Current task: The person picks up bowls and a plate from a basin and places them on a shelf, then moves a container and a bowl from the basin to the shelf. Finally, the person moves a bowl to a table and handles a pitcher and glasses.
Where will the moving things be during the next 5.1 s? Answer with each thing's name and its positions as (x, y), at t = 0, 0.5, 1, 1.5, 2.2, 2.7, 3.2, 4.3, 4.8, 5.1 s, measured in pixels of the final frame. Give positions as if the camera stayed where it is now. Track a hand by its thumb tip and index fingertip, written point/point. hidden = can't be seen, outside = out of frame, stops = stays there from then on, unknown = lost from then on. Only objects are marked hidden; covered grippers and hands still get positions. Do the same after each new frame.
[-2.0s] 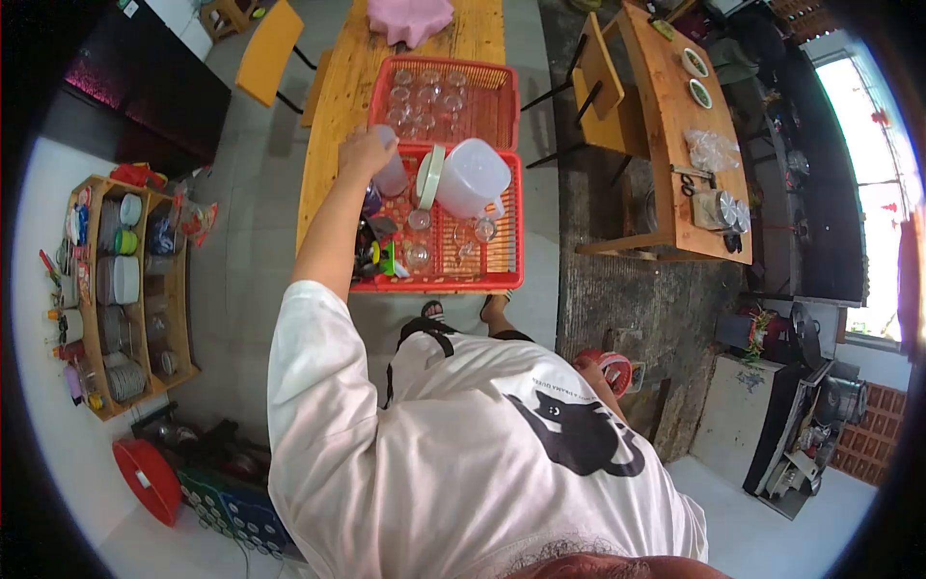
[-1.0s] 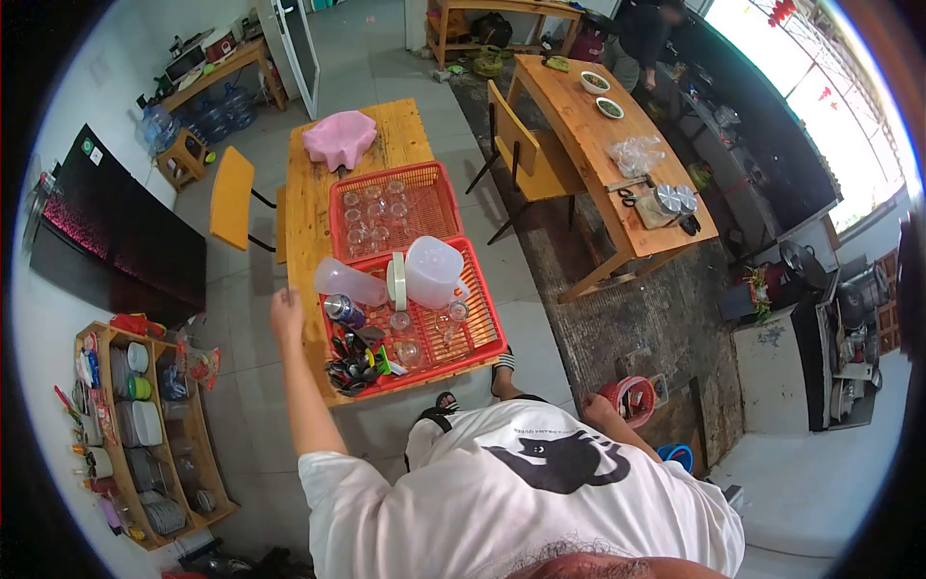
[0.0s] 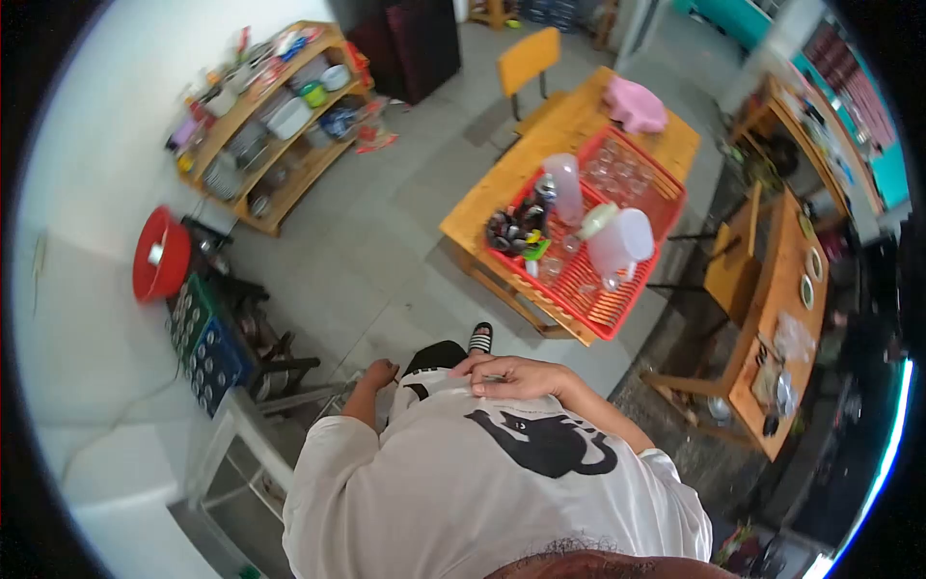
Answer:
purple square container of crackers: (184, 132) (184, 132) (184, 132) (184, 132) (184, 132) (184, 132) (185, 130) (225, 111) stops
left hand: (399, 366)/(391, 371) (368, 356)/(365, 366) (308, 316)/(312, 323) (305, 346)/(312, 353) (237, 211)/(242, 217) (181, 153)/(186, 155) (172, 133)/(172, 140) (210, 114)/(212, 118) (211, 123)/(212, 128) (209, 143)/(212, 149)
right hand: (481, 391)/(468, 390) (369, 312)/(374, 322) (313, 247)/(323, 247) (438, 228)/(442, 228) (346, 148)/(347, 152) (347, 134)/(354, 136) (280, 109)/(283, 111) (279, 102)/(282, 103) (279, 108)/(284, 109) (265, 117)/(270, 117)

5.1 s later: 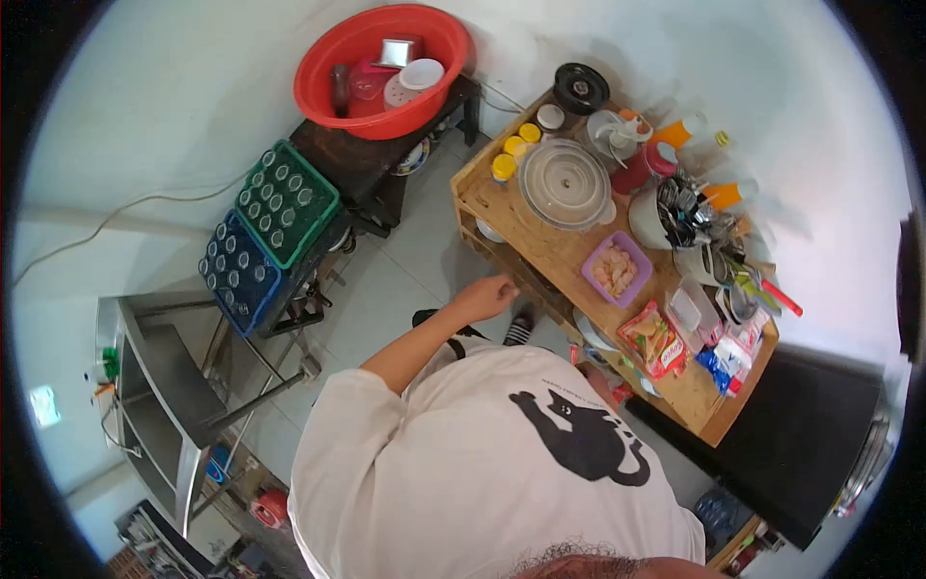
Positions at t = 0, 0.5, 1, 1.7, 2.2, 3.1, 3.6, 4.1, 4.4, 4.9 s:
left hand: (516, 295)/(510, 288) (387, 364)/(382, 367) (357, 371)/(361, 378) (307, 353)/(314, 356) (317, 363)/(324, 367) (349, 404)/(357, 404) (402, 466)/(407, 459) (391, 487)/(398, 482) (358, 527)/(363, 521) (337, 531)/(343, 527)
right hand: (574, 369)/(576, 368) (518, 333)/(520, 329) (431, 279)/(437, 280) (343, 183)/(348, 177) (299, 202)/(285, 190) (297, 226)/(291, 225) (279, 328)/(276, 331) (278, 429)/(279, 425) (266, 483)/(268, 481) (247, 475)/(249, 468)

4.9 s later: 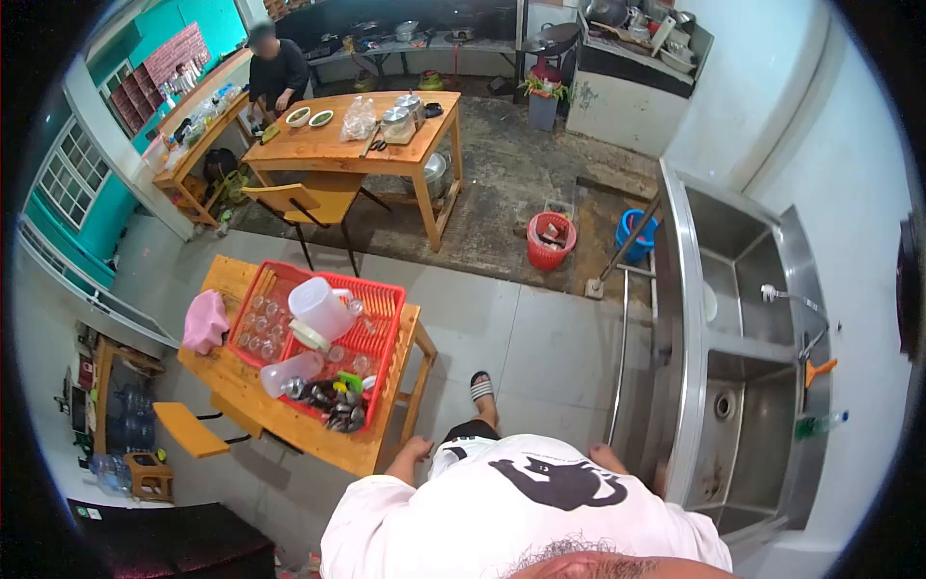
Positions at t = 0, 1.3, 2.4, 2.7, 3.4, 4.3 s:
left hand: (433, 441)/(428, 448) (445, 256)/(442, 265) (479, 91)/(479, 98) (495, 68)/(496, 72) (502, 55)/(506, 61) (441, 43)/(441, 45)
right hand: (588, 450)/(589, 452) (581, 237)/(581, 243) (529, 123)/(531, 129) (536, 97)/(537, 103) (540, 81)/(543, 90) (472, 49)/(477, 57)

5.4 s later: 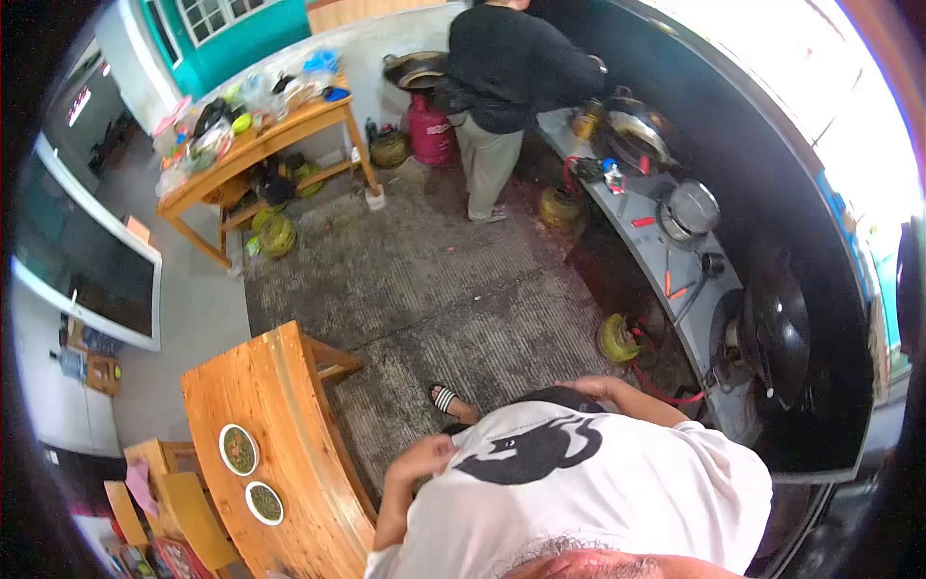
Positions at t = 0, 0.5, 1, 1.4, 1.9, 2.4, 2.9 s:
left hand: (457, 453)/(452, 454) (340, 335)/(340, 343) (288, 259)/(288, 270) (277, 290)/(276, 301) (225, 288)/(230, 296) (195, 334)/(200, 340) (155, 362)/(156, 365)
right hand: (558, 383)/(556, 400) (510, 313)/(519, 325) (406, 208)/(407, 216) (345, 181)/(350, 185) (275, 189)/(280, 189) (235, 234)/(240, 234) (204, 265)/(208, 264)

